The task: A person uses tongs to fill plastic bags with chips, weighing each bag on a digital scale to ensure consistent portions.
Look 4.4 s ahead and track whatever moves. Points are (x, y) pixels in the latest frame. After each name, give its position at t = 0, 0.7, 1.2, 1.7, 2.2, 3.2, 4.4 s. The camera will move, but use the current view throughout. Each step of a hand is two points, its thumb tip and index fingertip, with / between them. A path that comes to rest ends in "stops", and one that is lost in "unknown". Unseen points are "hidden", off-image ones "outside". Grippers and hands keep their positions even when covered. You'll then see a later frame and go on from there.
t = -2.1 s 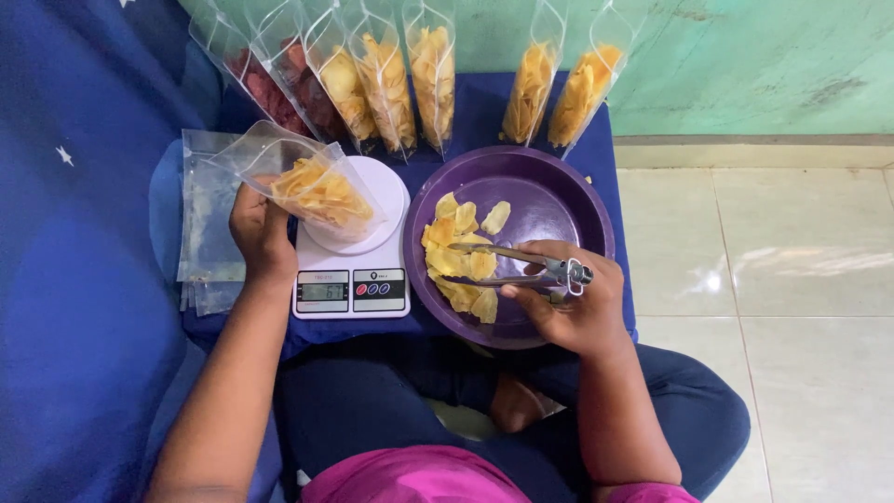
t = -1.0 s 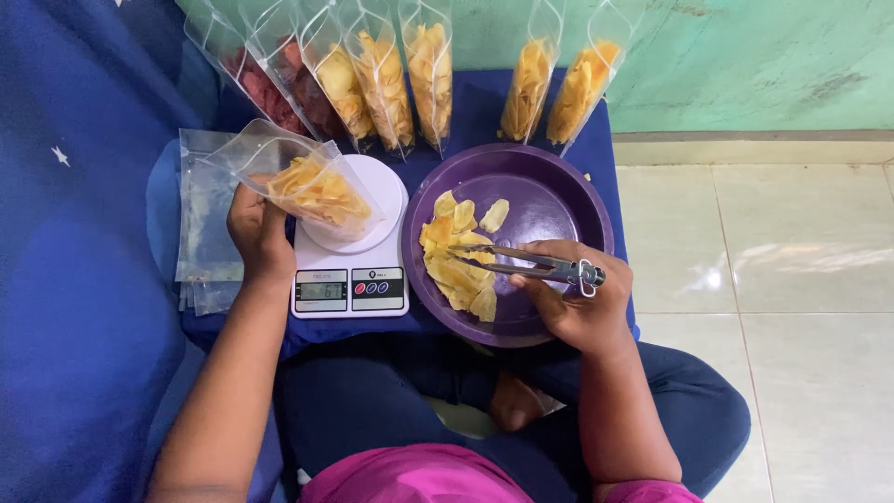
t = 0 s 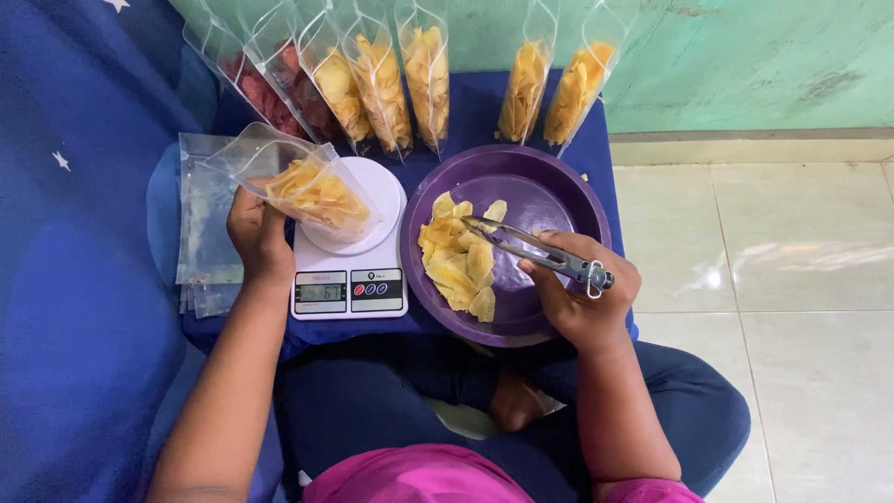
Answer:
metal tongs: (538, 251) (521, 262) (529, 254) (528, 252) (528, 253) (526, 253) (533, 266)
right hand: (520, 256)/(545, 243) (494, 279)/(521, 239) (508, 274)/(538, 230) (507, 273)/(538, 228) (506, 273)/(536, 229) (507, 275)/(537, 230) (513, 283)/(537, 247)

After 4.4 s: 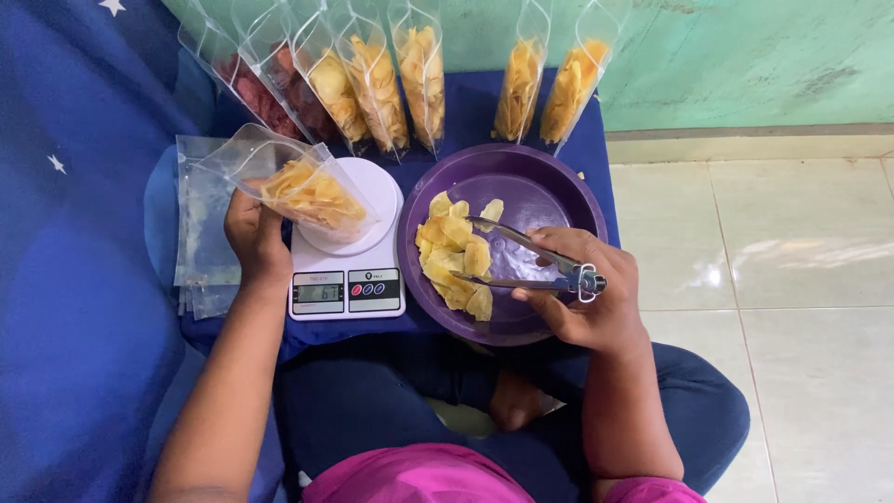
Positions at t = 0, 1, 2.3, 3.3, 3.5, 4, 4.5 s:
metal tongs: (529, 264) (539, 269) (543, 281) (521, 268) (541, 268) (562, 275) (567, 273)
right hand: (509, 281)/(533, 244) (517, 293)/(542, 243) (534, 295)/(537, 278) (513, 284)/(518, 257) (531, 285)/(540, 251) (556, 292)/(561, 264) (563, 284)/(566, 266)

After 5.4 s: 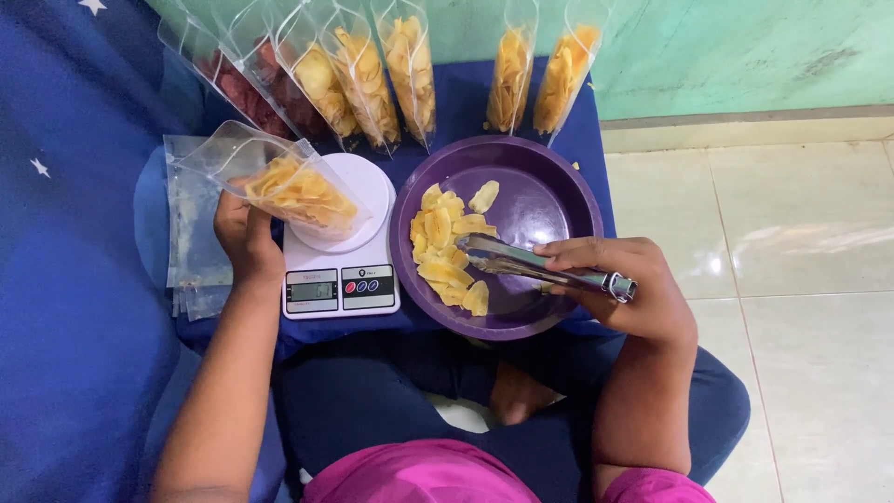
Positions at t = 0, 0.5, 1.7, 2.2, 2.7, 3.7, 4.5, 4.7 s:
metal tongs: (545, 267) (529, 261) (535, 258) (527, 243) (519, 244) (514, 254) (389, 276) (465, 282)
small portion of yellow chips: hidden hidden hidden hidden (441, 254) (358, 175) (313, 169) hidden
left hand: (268, 191)/(274, 189) (268, 191)/(273, 191) (270, 192)/(272, 192) (267, 190)/(274, 192) (266, 191)/(271, 192) (325, 240)/(298, 203) (323, 240)/(292, 223) (325, 245)/(295, 229)
right hand: (552, 284)/(550, 270) (534, 281)/(536, 265) (533, 282)/(540, 252) (514, 252)/(529, 227) (506, 251)/(525, 233) (518, 273)/(579, 260) (365, 306)/(450, 268) (441, 326)/(544, 289)

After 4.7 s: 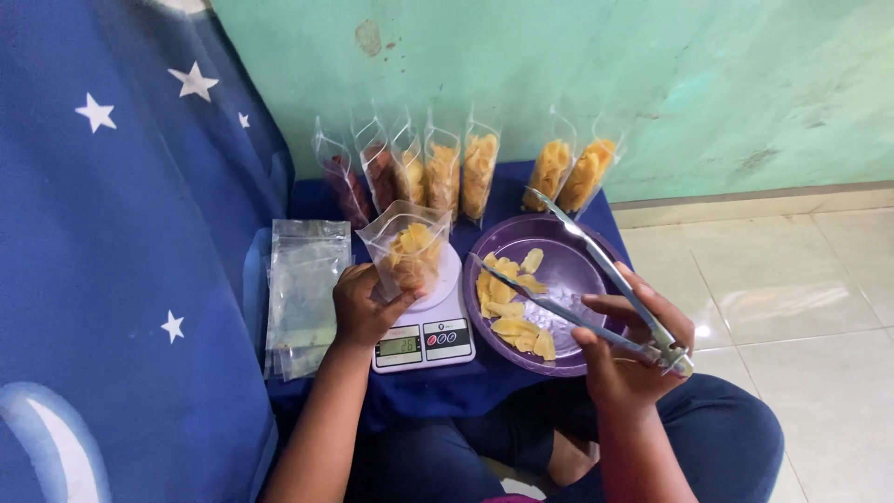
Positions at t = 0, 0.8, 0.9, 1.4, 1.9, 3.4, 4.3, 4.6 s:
metal tongs: (587, 295) (628, 302) (629, 299) (628, 277) (619, 280) (588, 277) (615, 280) (615, 277)
clear plastic bag of yellow chips: (409, 251) (412, 257) (400, 280) (400, 301) (422, 291) (400, 260) stops
left hand: (425, 294)/(397, 283) (427, 288)/(403, 287) (425, 291)/(399, 287) (434, 297)/(391, 258) (441, 295)/(407, 256) (419, 296)/(400, 268) (364, 290)/(371, 259) (351, 286)/(364, 255)
right hand: (572, 327)/(645, 293) (607, 326)/(676, 290) (605, 324)/(675, 284) (607, 311)/(661, 259) (603, 313)/(643, 264) (576, 302)/(606, 257) (605, 304)/(635, 244) (606, 299)/(633, 241)

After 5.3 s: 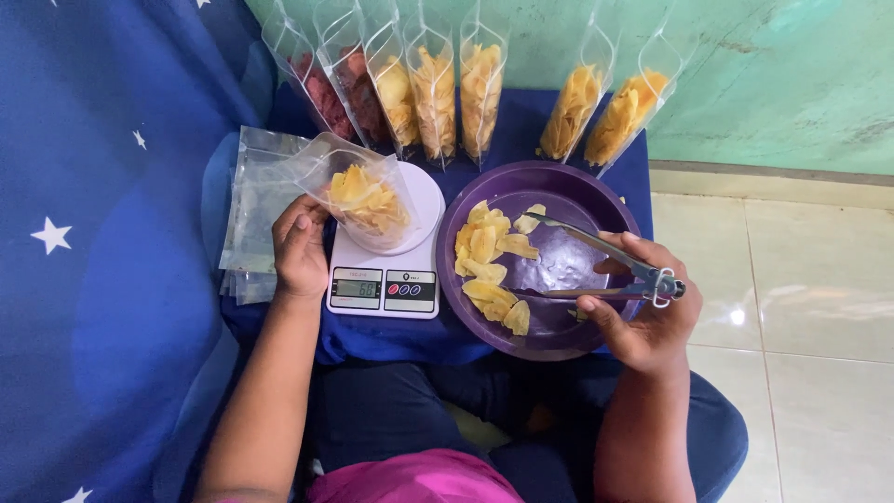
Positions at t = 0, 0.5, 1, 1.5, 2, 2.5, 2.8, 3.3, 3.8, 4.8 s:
metal tongs: (598, 267) (584, 258) (568, 243) (564, 255) (499, 256) (509, 253) (546, 236) (549, 274) (541, 305) (540, 305)
left hand: (303, 219)/(330, 188) (308, 220)/(335, 193) (310, 223)/(335, 200) (368, 259)/(331, 185) (349, 255)/(341, 166) (339, 265)/(349, 173) (333, 258)/(348, 180) (299, 238)/(345, 172) (301, 245)/(348, 181) (295, 243)/(349, 179)
right hand: (573, 293)/(628, 234) (563, 274)/(611, 229) (547, 258)/(614, 238) (545, 264)/(592, 273) (491, 272)/(510, 268) (507, 281)/(528, 241) (545, 274)/(561, 237) (544, 321)/(567, 272) (547, 311)/(546, 318) (555, 301)/(548, 322)

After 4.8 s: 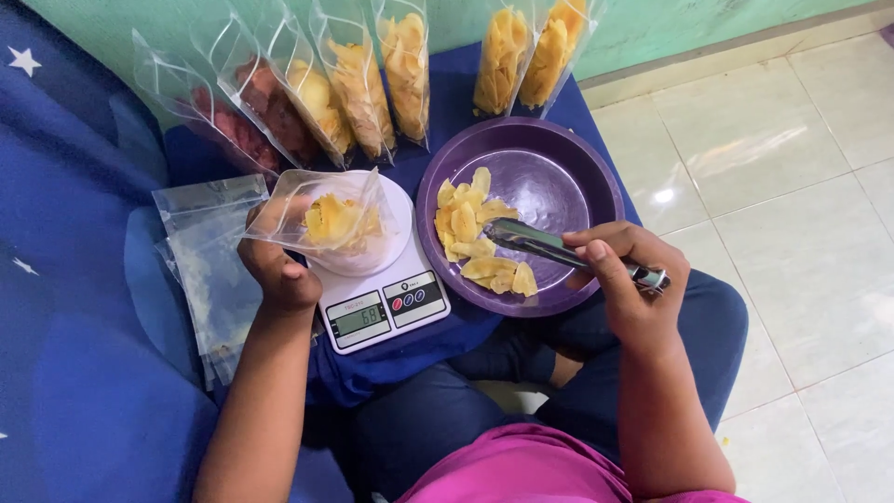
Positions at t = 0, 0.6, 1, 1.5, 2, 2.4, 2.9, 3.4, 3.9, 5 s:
metal tongs: (573, 253) (569, 251) (580, 239) (597, 238) (591, 241) (586, 245) (574, 251) (586, 251) (610, 265) (601, 319)
clear plastic bag of yellow chips: (332, 222) (332, 222) (333, 222) (334, 222) (333, 223) (336, 223) (336, 222) (336, 216) (336, 218) (369, 218)
small portion of yellow chips: hidden hidden hidden (499, 212) (494, 211) (488, 212) (477, 205) (480, 198) (465, 196) (405, 253)
left hand: (293, 294)/(313, 201) (290, 293)/(315, 200) (288, 293)/(316, 202) (291, 285)/(317, 201) (295, 279)/(321, 208) (292, 279)/(321, 210) (292, 276)/(322, 212) (289, 276)/(319, 207) (372, 282)/(321, 204) (355, 224)/(330, 191)
right hand: (590, 243)/(584, 266) (579, 241)/(572, 262) (596, 231)/(585, 242) (616, 228)/(609, 251) (615, 236)/(608, 254) (611, 245)/(604, 261) (587, 252)/(586, 271) (605, 256)/(602, 273) (668, 289)/(654, 295) (669, 342)/(649, 348)

